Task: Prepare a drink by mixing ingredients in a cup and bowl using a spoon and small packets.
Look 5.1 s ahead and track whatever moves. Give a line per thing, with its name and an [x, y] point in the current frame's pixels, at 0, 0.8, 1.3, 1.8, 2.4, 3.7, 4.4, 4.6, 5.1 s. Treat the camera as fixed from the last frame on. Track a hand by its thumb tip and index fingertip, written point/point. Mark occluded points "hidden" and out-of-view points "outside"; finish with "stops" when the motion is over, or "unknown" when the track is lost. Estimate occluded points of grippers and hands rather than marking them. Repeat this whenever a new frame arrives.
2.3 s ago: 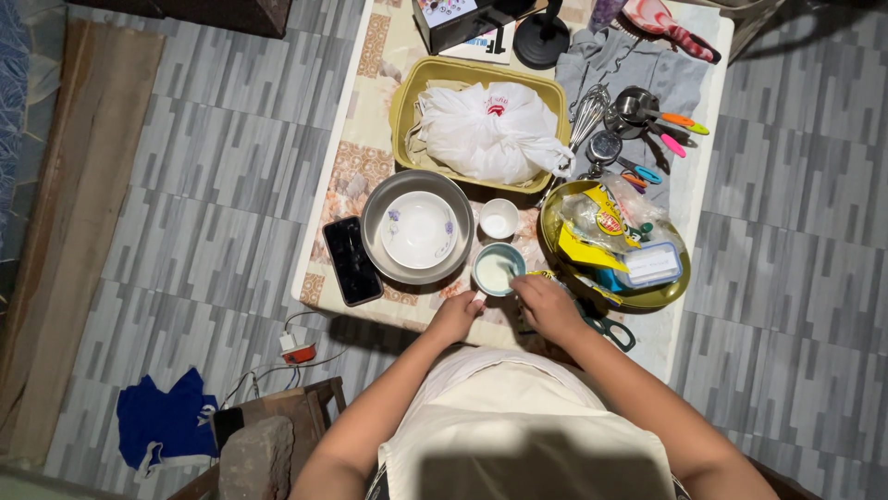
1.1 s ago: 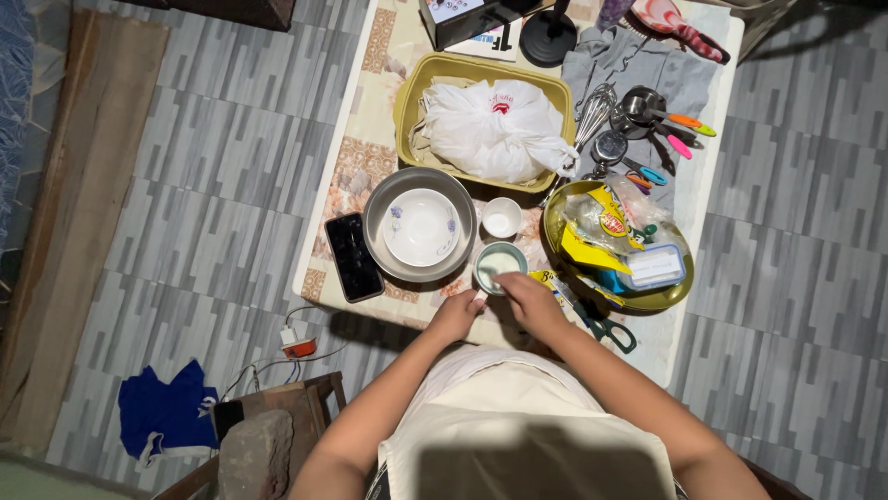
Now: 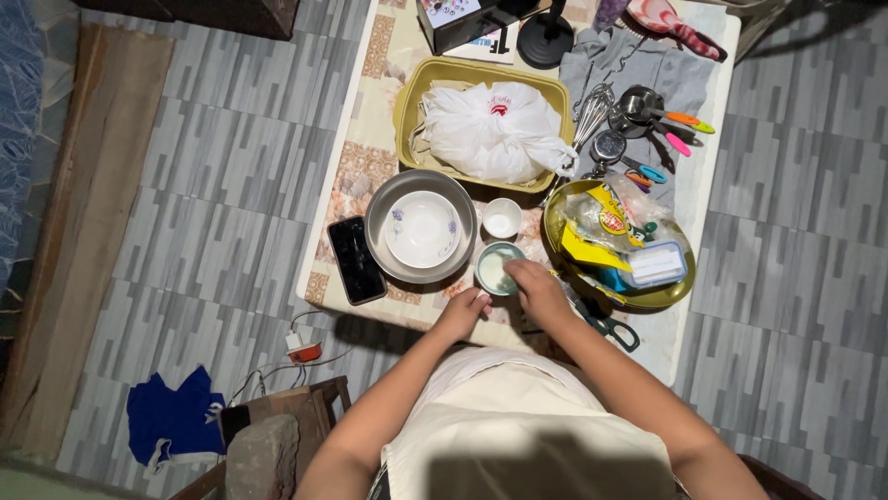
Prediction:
teal and white mug: [499, 268] [499, 268] [499, 268] [499, 268] [499, 268] [423, 251] [409, 263] [420, 262] [447, 261]
teal spoon: [505, 261] [494, 279] [511, 278] [516, 272] [516, 272] [449, 255] [381, 258] [408, 263] [434, 253]
white floral bowl: [422, 229] [420, 227] [313, 269] [310, 249] [393, 202] [387, 196] stops
stainless steel mixing bowl: [420, 226] [420, 226] [420, 226] [428, 224] [619, 257] [498, 292] [481, 295] stops
left hand: [486, 296]/[489, 302] [387, 222]/[385, 213] [294, 288]/[294, 281] [308, 275]/[299, 259] [384, 222]/[384, 219] [411, 275]/[414, 291] [401, 290]/[401, 304] [410, 290]/[410, 302] [436, 292]/[437, 302]
right hand: [520, 283]/[507, 265] [503, 285]/[499, 270] [526, 267]/[535, 252] [445, 263]/[440, 264] [622, 331]/[604, 332] [532, 319]/[530, 320] [448, 283]/[428, 262] [468, 293]/[449, 270] [491, 283]/[464, 261]

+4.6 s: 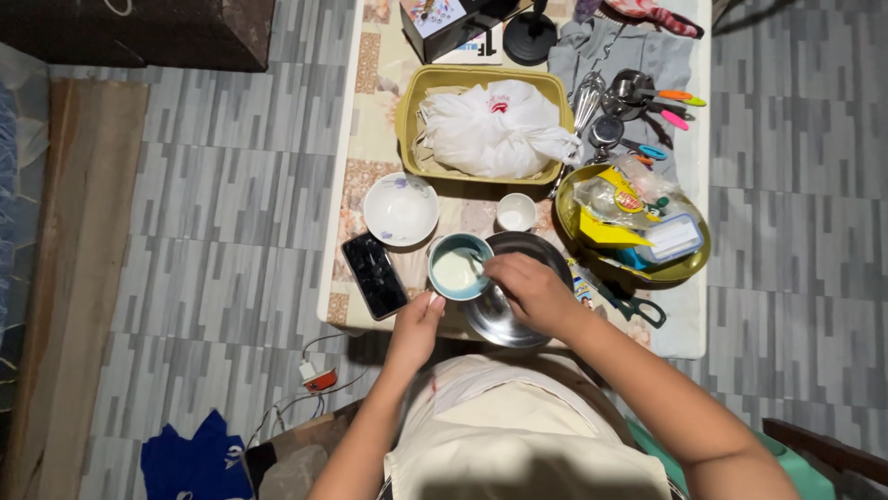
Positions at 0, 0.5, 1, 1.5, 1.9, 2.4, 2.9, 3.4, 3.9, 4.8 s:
teal and white mug: [459, 267] [486, 261] [485, 263] [492, 267] [490, 264] [487, 265] [491, 268] [486, 265] [489, 268] [475, 248]
teal spoon: [476, 262] [500, 250] [495, 248] [510, 255] [499, 277] [497, 281] [511, 273] [500, 263] [497, 288] [493, 237]
left hand: [440, 298]/[440, 310] [467, 296]/[468, 307] [466, 299]/[469, 303] [469, 302]/[470, 309] [468, 301]/[469, 313] [466, 302]/[469, 317] [469, 304]/[469, 314] [464, 301]/[465, 313] [466, 304]/[468, 317] [455, 284]/[458, 302]
right hand: [507, 292]/[486, 271] [527, 278]/[499, 261] [515, 272]/[495, 257] [523, 259]/[514, 252] [515, 297]/[502, 281] [513, 303]/[499, 288] [527, 265]/[520, 259] [532, 303]/[515, 293] [523, 308]/[503, 298] [517, 274]/[498, 255]

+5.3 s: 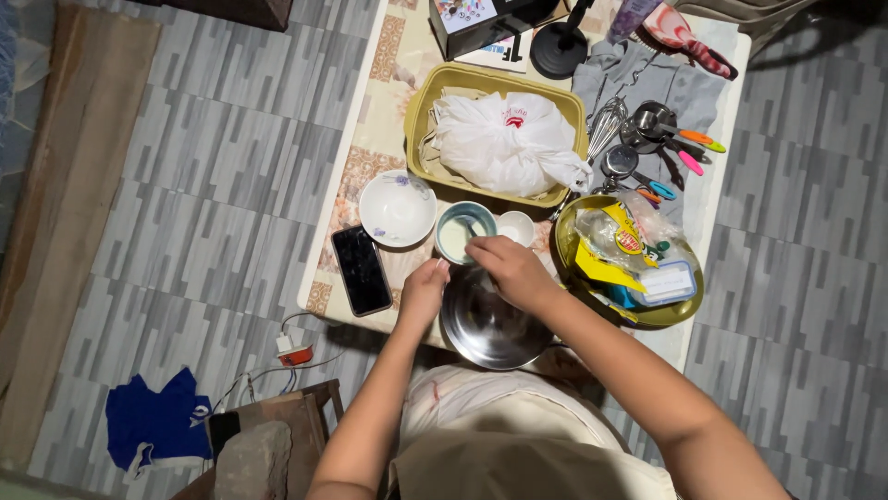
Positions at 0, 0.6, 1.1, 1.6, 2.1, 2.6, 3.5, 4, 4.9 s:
teal spoon: [470, 232] [458, 223] [460, 219] [463, 229] [459, 232] [465, 240] [489, 223] [472, 241] [456, 222]
left hand: [444, 263]/[446, 282] [439, 251]/[440, 271] [441, 253]/[441, 271] [449, 253]/[451, 269] [447, 250]/[449, 266] [443, 263]/[442, 251] stops
right hand: [491, 269]/[468, 247] [483, 253]/[471, 241] [487, 242]/[462, 227] [479, 246]/[465, 233] [475, 253]/[461, 238] [480, 252]/[470, 239] [511, 221]/[510, 210] [486, 257]/[476, 248] [479, 246]/[455, 228]

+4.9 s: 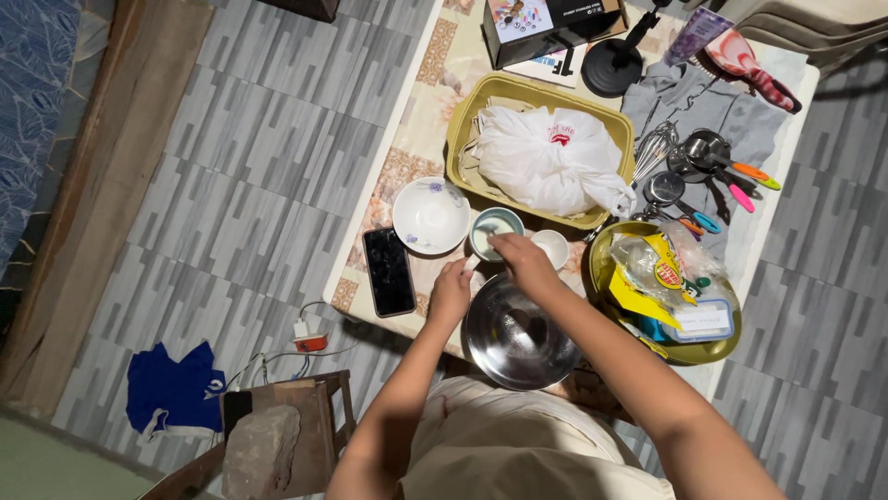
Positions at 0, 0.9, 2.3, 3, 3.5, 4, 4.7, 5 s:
teal spoon: [490, 232] [498, 233] [500, 252] [506, 247] [509, 234] [523, 238] stops
left hand: [469, 270]/[468, 259] [469, 269]/[467, 259] [468, 269]/[467, 258] [467, 268]/[465, 260] [467, 268]/[462, 258] [468, 251]/[463, 237] [490, 140]/[494, 136] [498, 151]/[495, 129]
right hand: [511, 258]/[489, 238] [517, 259]/[503, 235] [508, 266]/[503, 259] [513, 249]/[511, 242] [517, 234]/[513, 225] [568, 210]/[567, 194] [649, 146]/[653, 140] [627, 152]/[635, 141]

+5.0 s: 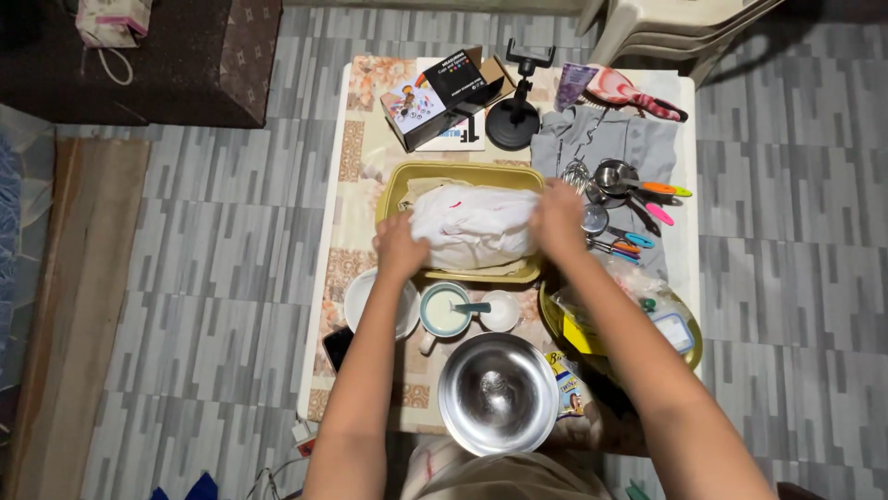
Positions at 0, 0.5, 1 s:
left hand: [420, 237]/[411, 217] [442, 217]/[434, 209] [378, 220]/[370, 216]
right hand: [536, 209]/[539, 198] [505, 210]/[513, 186] [573, 208]/[572, 204]

